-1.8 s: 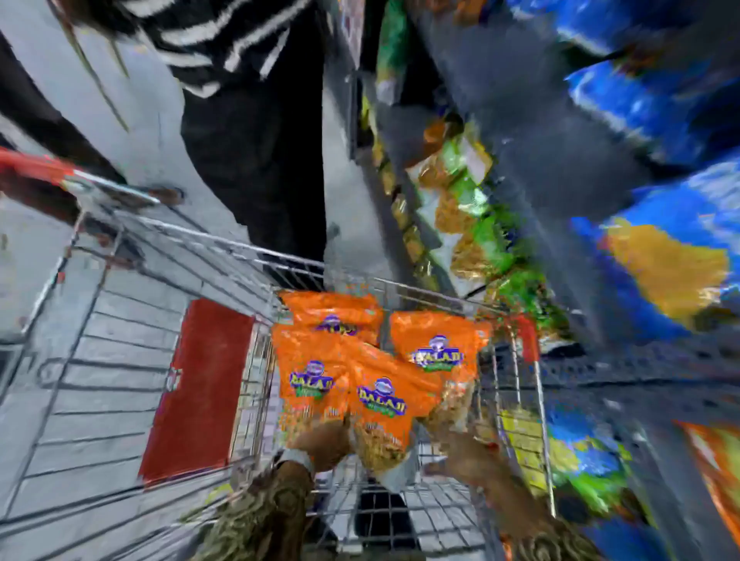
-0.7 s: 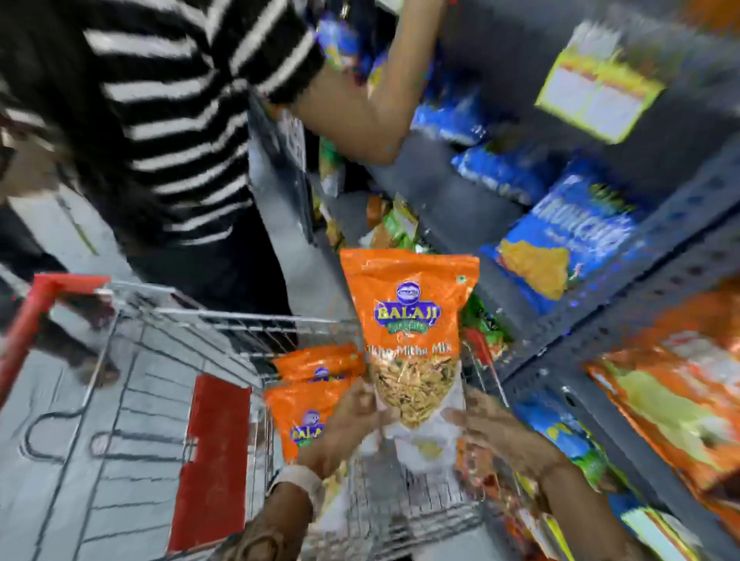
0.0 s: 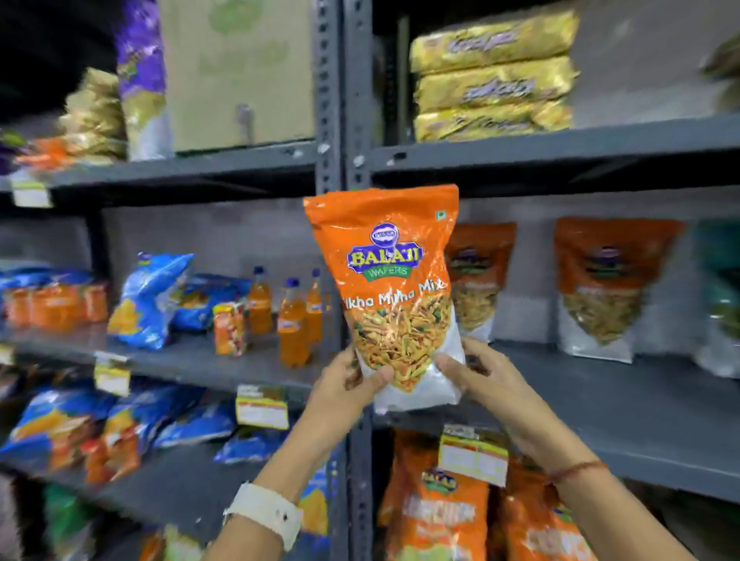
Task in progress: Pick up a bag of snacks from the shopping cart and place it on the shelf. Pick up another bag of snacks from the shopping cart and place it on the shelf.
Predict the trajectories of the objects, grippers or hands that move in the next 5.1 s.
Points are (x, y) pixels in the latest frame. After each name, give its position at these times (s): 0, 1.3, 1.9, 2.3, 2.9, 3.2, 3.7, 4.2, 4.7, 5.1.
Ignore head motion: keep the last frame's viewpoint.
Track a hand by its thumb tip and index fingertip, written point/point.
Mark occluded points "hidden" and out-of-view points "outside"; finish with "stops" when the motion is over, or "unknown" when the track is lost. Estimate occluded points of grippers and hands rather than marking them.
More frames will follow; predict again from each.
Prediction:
orange Balaji snack bag: (393, 296) (447, 292) stops
orange Balaji snack bag: outside outside outside outside outside outside outside (282, 490) (538, 310) (651, 309)
left hand: (392, 372)/(388, 346) (454, 333)/(432, 313) (416, 322)/(400, 299) (248, 491)/(233, 474) outside outside outside outside (541, 390)/(514, 374) (648, 353)/(623, 345)
right hand: (437, 359)/(427, 345) (467, 330)/(466, 322) (439, 300)/(440, 285) (295, 433)/(289, 428) outside outside outside outside/(307, 559) (600, 391)/(582, 375) (691, 357)/(677, 352)

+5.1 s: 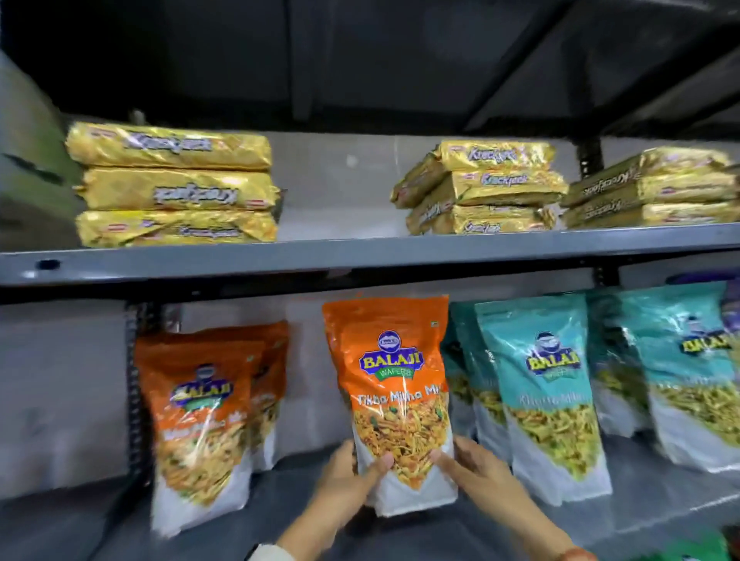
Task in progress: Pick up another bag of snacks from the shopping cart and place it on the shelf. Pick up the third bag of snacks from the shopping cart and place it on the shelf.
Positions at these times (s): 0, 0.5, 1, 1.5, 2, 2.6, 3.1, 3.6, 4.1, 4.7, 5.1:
orange Balaji snack bag: (395, 403) (417, 394) stops
orange Balaji snack bag: hidden hidden hidden hidden hidden hidden hidden outside (304, 415) (304, 415) (316, 493)
left hand: (397, 454)/(382, 446) (414, 432)/(397, 420) (327, 421)/(310, 408) unknown
right hand: (427, 450)/(421, 442) (440, 441)/(442, 435) (383, 418)/(394, 393) outside unknown

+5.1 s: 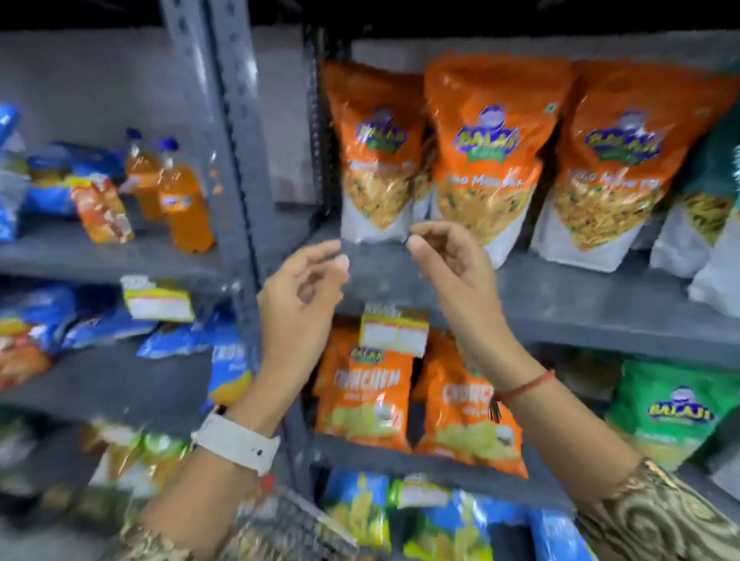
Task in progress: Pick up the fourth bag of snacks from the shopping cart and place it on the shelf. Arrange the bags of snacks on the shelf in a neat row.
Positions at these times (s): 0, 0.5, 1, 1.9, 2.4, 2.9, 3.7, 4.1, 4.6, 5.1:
orange Balaji snack bag: outside outside outside (178, 554) (375, 237) (726, 166) (728, 209) outside stops
left hand: (343, 262)/(344, 247) outside outside outside (340, 429)/(309, 370) (658, 284)/(627, 244) (685, 276)/(660, 243) (521, 208)/(500, 192) (361, 196)/(338, 190) (346, 190)/(345, 187)
right hand: (412, 242)/(411, 233) outside outside outside (417, 449)/(428, 359) outside outside (700, 198)/outside (424, 195)/(424, 180) (396, 206)/(416, 206)

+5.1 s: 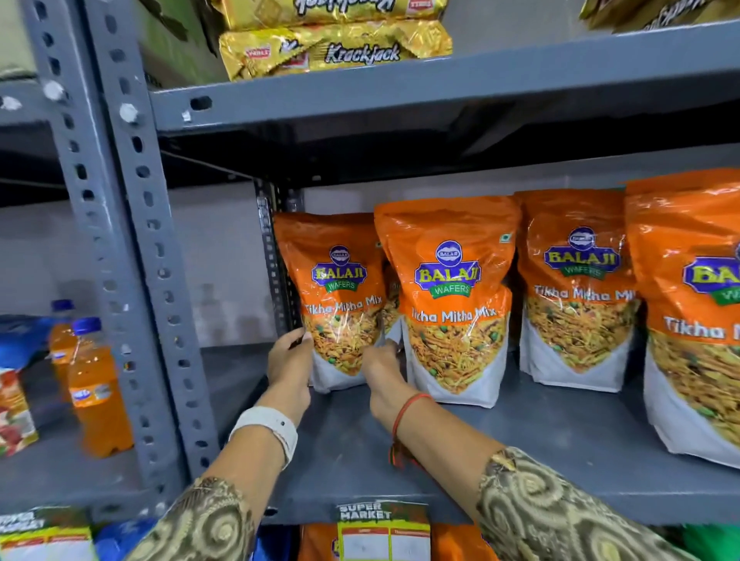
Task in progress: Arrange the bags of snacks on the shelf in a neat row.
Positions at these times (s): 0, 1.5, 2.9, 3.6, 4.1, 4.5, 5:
orange Balaji snack bag: (339, 301) (366, 295) (434, 267) stops
orange Balaji snack bag: (451, 301) (451, 301) (406, 291) (369, 316) stops
left hand: (308, 334)/(307, 330) (341, 328)/(348, 325) (393, 367)/(384, 358) (356, 392)/(346, 392) (384, 374)/(368, 370) (527, 350)/(502, 333) (548, 337)/(533, 335)
right hand: (365, 347)/(387, 339) (351, 339)/(382, 336) (441, 388)/(453, 363) (405, 413)/(414, 385) (451, 367)/(477, 338) (563, 338)/(591, 320) (598, 337)/(596, 333)

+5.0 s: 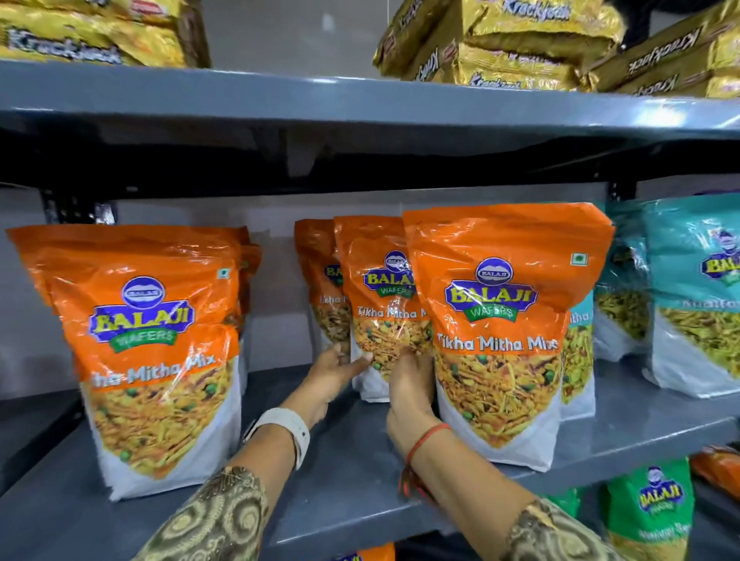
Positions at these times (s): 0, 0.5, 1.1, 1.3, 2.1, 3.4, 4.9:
orange Balaji snack bag: (385, 307) (349, 301) (349, 307) (351, 307) (346, 309) hidden hidden
orange Balaji snack bag: (499, 333) (499, 333) (499, 333) (499, 333) (499, 333) (362, 320) (356, 328)
left hand: (372, 355)/(363, 354) (333, 351)/(325, 350) (331, 357)/(323, 358) (333, 356)/(325, 356) (377, 367)/(362, 352) (352, 427)/(335, 404) (351, 437)/(328, 404)
right hand: (409, 352)/(413, 347) (370, 352)/(386, 333) (368, 360)/(381, 341) (371, 362)/(386, 340) (419, 404)/(441, 366) (399, 441)/(415, 410) (389, 444)/(411, 372)

